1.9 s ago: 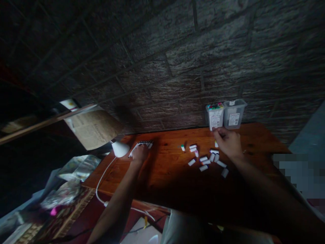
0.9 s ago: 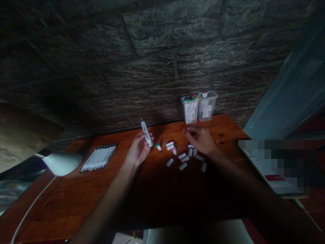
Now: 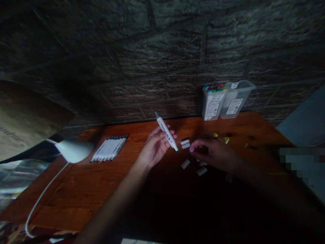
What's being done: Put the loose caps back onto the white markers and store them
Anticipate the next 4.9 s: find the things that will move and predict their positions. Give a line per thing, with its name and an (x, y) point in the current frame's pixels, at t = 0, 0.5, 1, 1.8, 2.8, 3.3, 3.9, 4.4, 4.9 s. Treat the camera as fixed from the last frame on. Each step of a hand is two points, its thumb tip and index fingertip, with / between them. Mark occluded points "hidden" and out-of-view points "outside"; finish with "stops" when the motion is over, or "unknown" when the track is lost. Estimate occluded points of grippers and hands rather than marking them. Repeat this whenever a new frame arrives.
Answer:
white dual-tip marker: (167, 132) (162, 128) (160, 128) (159, 128) (161, 129) (157, 127) (155, 127) (166, 131) (172, 137)
white cap with green end: (173, 143) (173, 143) (173, 143) (173, 143) (173, 143) (173, 143) (180, 140) (193, 146) (196, 141)
white cap with yellow end: (215, 136) (215, 136) (215, 136) (215, 136) (204, 141) stops
left hand: (166, 132)/(167, 126) (164, 128)/(162, 124) (162, 126)/(160, 125) (161, 123)/(160, 125) (161, 124)/(162, 124) (157, 122)/(157, 123) (152, 122)/(156, 119) (165, 127)/(168, 122) (176, 137)/(178, 128)
right hand: (193, 151)/(191, 151) (196, 144)/(193, 144) (215, 136)/(213, 136) (225, 124)/(225, 125) (209, 141)/(207, 137) (206, 133)/(204, 132) (180, 142)/(178, 139) (194, 151)/(196, 135) (198, 149)/(197, 137)

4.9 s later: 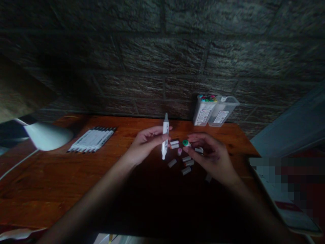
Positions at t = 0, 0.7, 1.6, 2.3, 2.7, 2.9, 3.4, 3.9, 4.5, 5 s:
white dual-tip marker: (165, 137) (176, 151) (158, 125) (160, 128) (164, 133) (162, 133) (170, 139) (194, 128) (203, 127) (207, 132)
white cap with green end: (186, 144) (195, 136) (184, 140) (182, 140) hidden hidden hidden hidden hidden hidden
left hand: (169, 138)/(171, 129) (178, 160)/(182, 150) (157, 125)/(158, 120) (161, 128)/(161, 123) (169, 135)/(170, 128) (164, 131)/(171, 132) (174, 138)/(179, 137) (158, 126)/(164, 128) (162, 127)/(165, 132) (165, 129)/(167, 133)
right hand: (187, 151)/(187, 139) (195, 144)/(197, 135) (186, 148)/(189, 139) (184, 148)/(185, 141) (180, 149)/(179, 143) (180, 151)/(178, 143) (175, 155)/(174, 146) (193, 137)/(190, 135) (207, 128)/(197, 133) (210, 126)/(201, 136)

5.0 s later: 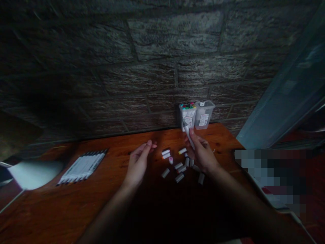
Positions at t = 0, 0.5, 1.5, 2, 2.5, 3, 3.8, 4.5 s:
white dual-tip marker: (189, 137) (185, 135) (188, 134) (173, 165) (172, 166) (172, 170) (186, 140) (187, 149)
white cap with green end: hidden hidden (163, 146) (156, 148) (153, 148) (155, 150) (161, 148) (170, 161)
left hand: (152, 142)/(156, 145) (155, 144)/(159, 148) (161, 149)/(163, 145) (154, 146)/(159, 142) (154, 148)/(157, 142) (155, 151)/(160, 144) (160, 148)/(158, 146) (176, 168)/(176, 160)
right hand: (190, 131)/(186, 141) (186, 133)/(181, 145) (186, 137)/(185, 132) (171, 169)/(166, 168) (171, 174)/(165, 168) (170, 177)/(164, 171) (183, 140)/(182, 138) (180, 141)/(186, 155)

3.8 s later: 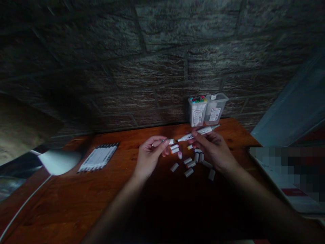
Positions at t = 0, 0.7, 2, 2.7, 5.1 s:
white dual-tip marker: (197, 134) (197, 143) stops
white cap with green end: (170, 142) (180, 155) (180, 148) (176, 147) (180, 146)
left hand: (169, 141)/(167, 139) (186, 162)/(186, 154) (179, 152)/(182, 146) (176, 151)/(178, 144) (173, 149)/(172, 142)
right hand: (194, 133)/(192, 132) (190, 135)/(196, 149) (192, 134)/(197, 146) (191, 135)/(199, 150) (189, 137)/(190, 149)

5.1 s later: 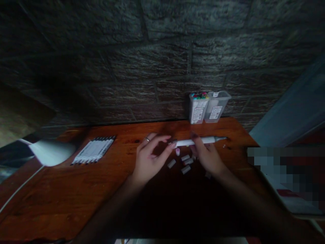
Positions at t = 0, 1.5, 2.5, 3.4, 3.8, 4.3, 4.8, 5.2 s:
white dual-tip marker: (198, 141) (241, 79) hidden hidden hidden hidden hidden hidden
white dual-tip marker: hidden hidden hidden hidden hidden (161, 128) (168, 136) (176, 144)
left hand: (172, 146)/(171, 140) (170, 146)/(173, 145) (168, 144)/(172, 144) (110, 144)/(106, 142) (119, 147)/(116, 147) (164, 128)/(166, 127) (169, 139)/(171, 133) (177, 147)/(177, 142)
right hand: (189, 135)/(189, 147) (232, 84)/(234, 86) (212, 98)/(215, 97) (205, 133)/(209, 138) (205, 130)/(200, 126) (194, 138)/(194, 136) (194, 143)/(192, 143) (193, 139)/(190, 137)

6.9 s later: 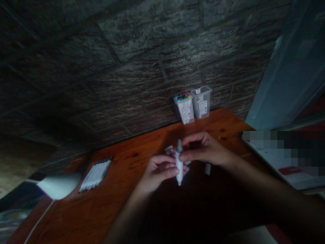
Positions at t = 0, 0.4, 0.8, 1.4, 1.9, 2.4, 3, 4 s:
white dual-tip marker: (179, 163) (187, 145) (189, 144) (173, 166) (173, 166) (174, 166) (176, 167) (177, 160)
white cap with purple end: (170, 170) (170, 170) (172, 167) (157, 150) (163, 153) (163, 153) (163, 152) (159, 147)
left hand: (178, 173)/(177, 163) (159, 147)/(159, 148) (175, 168)/(176, 167) (157, 151)/(156, 145) (162, 155)/(161, 148) (160, 153)/(160, 143) (161, 152)/(160, 145) (158, 149)/(155, 140)
right hand: (180, 160)/(178, 154) (186, 134)/(187, 137) (186, 129)/(191, 137) (170, 164)/(168, 160) (170, 166)/(168, 160) (169, 164)/(168, 158) (170, 163)/(169, 158) (171, 158)/(169, 157)

